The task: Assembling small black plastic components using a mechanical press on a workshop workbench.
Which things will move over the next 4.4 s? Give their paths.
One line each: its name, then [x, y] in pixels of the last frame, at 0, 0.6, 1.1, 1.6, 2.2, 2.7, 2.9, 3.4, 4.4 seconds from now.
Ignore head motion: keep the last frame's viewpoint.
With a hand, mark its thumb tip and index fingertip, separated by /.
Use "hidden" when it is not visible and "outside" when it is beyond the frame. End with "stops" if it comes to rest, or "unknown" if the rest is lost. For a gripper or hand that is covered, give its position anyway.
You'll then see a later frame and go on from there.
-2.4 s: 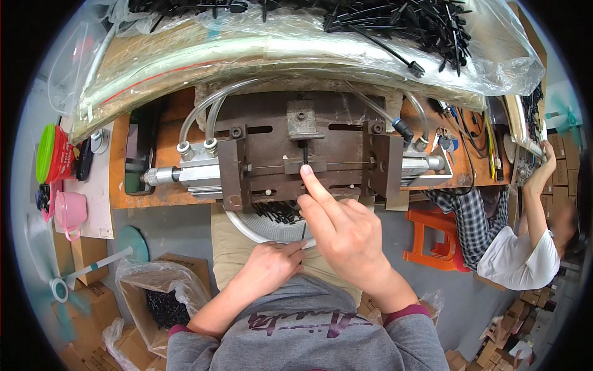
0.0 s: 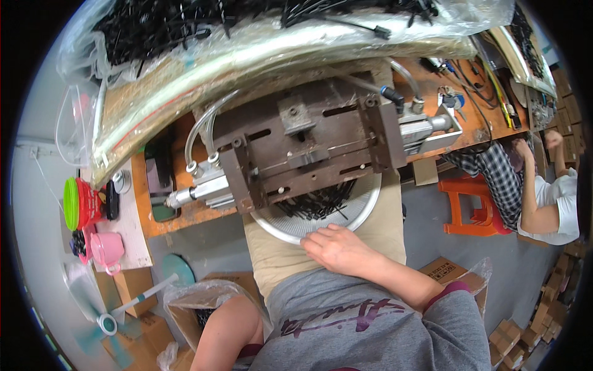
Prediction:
black plastic stem with cap: [359, 26] [359, 26] [359, 26] [359, 26] [347, 30] [299, 178] [292, 168] [297, 160] [308, 145]
right hand: [314, 253]/[308, 246] [310, 259]/[305, 246] [333, 312]/[330, 309] [316, 303]/[335, 322] [374, 46]/[374, 27] [324, 193]/[324, 174] [320, 211]/[318, 197] outside [316, 8]/outside

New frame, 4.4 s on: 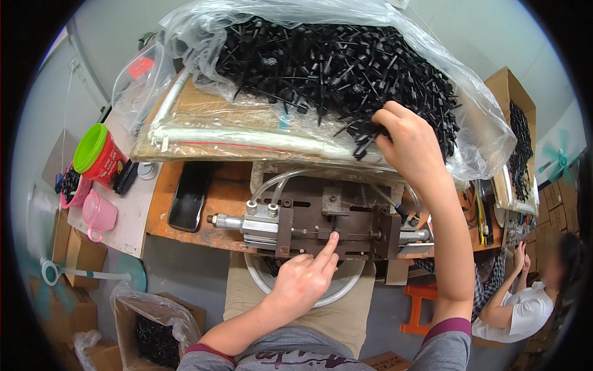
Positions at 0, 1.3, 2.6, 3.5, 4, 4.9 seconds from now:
bunch of black plastic stems: [369, 137] hidden hidden [393, 215] [405, 251] [391, 287]
black plastic stem with cap: hidden hidden hidden hidden [320, 259] [330, 228]
left hand: [330, 271]/[329, 261] [293, 270]/[287, 264] [319, 300]/[317, 292] [307, 280]/[293, 236] [322, 294]/[321, 275] [326, 272]/[328, 261]
right hand: [385, 136]/[381, 123] [271, 171]/[259, 157] unknown

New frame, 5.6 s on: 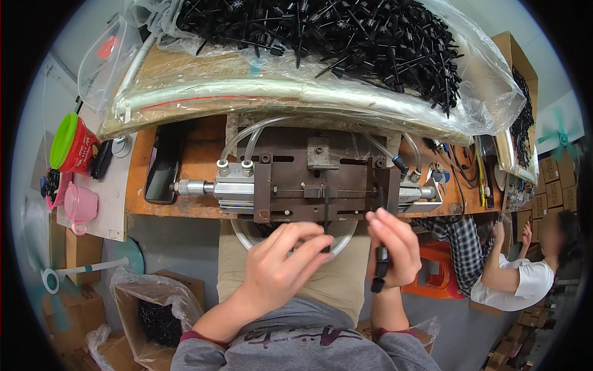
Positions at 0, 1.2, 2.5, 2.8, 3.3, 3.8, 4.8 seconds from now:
bunch of black plastic stems: [382, 250] [376, 260] [406, 255] [407, 247] [400, 247] [323, 211] hidden
black plastic stem with cap: hidden hidden [323, 199] [323, 187] [322, 186] [316, 263] [306, 249]
left hand: [326, 259]/[326, 241] [329, 257]/[330, 238] [321, 246]/[323, 232] [319, 236]/[321, 222] [319, 237]/[322, 223] [312, 283]/[312, 274] [301, 274]/[308, 257]
right hand: [366, 231]/[372, 220] [361, 235]/[365, 222] [355, 250]/[391, 229] [393, 253]/[382, 240] [369, 256]/[388, 223] [322, 242]/[324, 228] [368, 102]/[369, 93]

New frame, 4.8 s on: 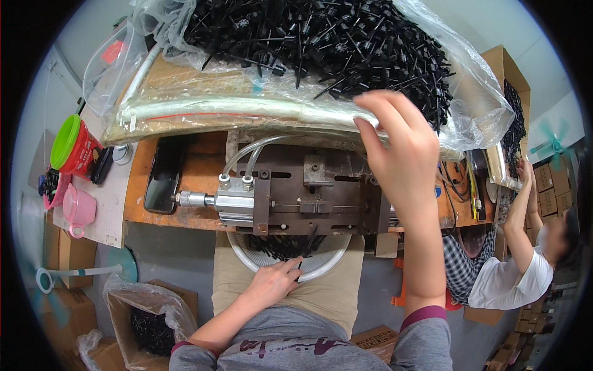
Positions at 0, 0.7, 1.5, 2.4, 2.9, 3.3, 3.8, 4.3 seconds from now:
small bunch of black plastic stems: hidden [358, 99] [375, 192] [371, 250] [357, 256] [350, 251] [344, 247] [319, 219]
left hand: [296, 286]/[303, 270] [308, 294]/[318, 270] [315, 273]/[307, 243] [316, 253]/[317, 238] [318, 253]/[319, 238] [332, 289]/[340, 273] [326, 286]/[336, 271] [316, 267]/[321, 250]
right hand: [364, 122]/[365, 114] [363, 103]/[366, 93] [360, 192]/[368, 179] [362, 251]/[369, 241] [353, 249]/[359, 252] [343, 248]/[347, 251] [335, 254]/[338, 254] [343, 245]/[343, 236]

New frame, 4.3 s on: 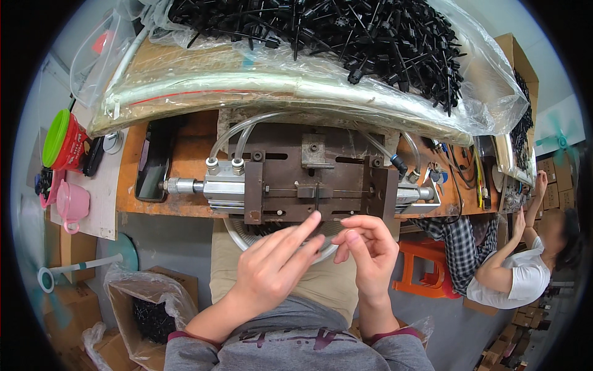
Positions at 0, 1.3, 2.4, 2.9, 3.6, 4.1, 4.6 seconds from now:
small bunch of black plastic stems: [317, 204] [306, 265] [304, 267] [295, 265] hidden hidden hidden
bunch of black plastic stems: hidden hidden [359, 71] [381, 43] [382, 197] [400, 215] [388, 229]
black plastic stem with cap: hidden hidden hidden hidden hidden [318, 231] [315, 183]
left hand: [314, 256]/[320, 238] [303, 288]/[304, 276] [297, 289]/[301, 280] [292, 284]/[294, 274] [316, 263]/[305, 210] [311, 269]/[311, 245] [315, 235]/[317, 222]
right hand: [344, 234]/[344, 223] [418, 68]/[408, 42] [370, 79]/[357, 53] [379, 49]/[376, 39] [402, 192]/[391, 182] [416, 212]/[408, 205] [394, 233]/[393, 218]

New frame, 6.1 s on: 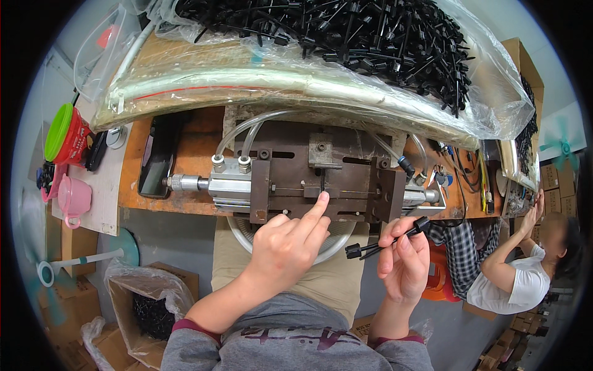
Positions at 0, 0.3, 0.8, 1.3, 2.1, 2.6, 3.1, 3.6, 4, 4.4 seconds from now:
bunch of black plastic stems: [387, 241] [385, 241] [412, 230] [398, 233] [324, 182] [322, 187] hidden hidden hidden hidden
black plastic stem with cap: hidden hidden [327, 216] [323, 183] [312, 261] [306, 259] hidden hidden hidden hidden
bunch of black plastic stems: hidden hidden hidden hidden hidden hidden hidden [330, 62] [359, 21] [410, 14]
left hand: [320, 232]/[319, 222] [327, 246]/[329, 225] [326, 259]/[325, 240] [318, 234]/[319, 222] [303, 291]/[307, 278] [302, 278]/[305, 267] [304, 272]/[308, 250] [303, 275]/[310, 255] [304, 275]/[310, 257] [307, 278]/[313, 259]
right hand: [405, 238]/[395, 229] [404, 234]/[393, 227] [427, 237]/[417, 224] [400, 266]/[400, 227] [325, 235]/[324, 223] [342, 198]/[348, 185] [358, 59]/[343, 33] [351, 69]/[336, 54] [353, 34]/[353, 20] [413, 7]/[405, 3]

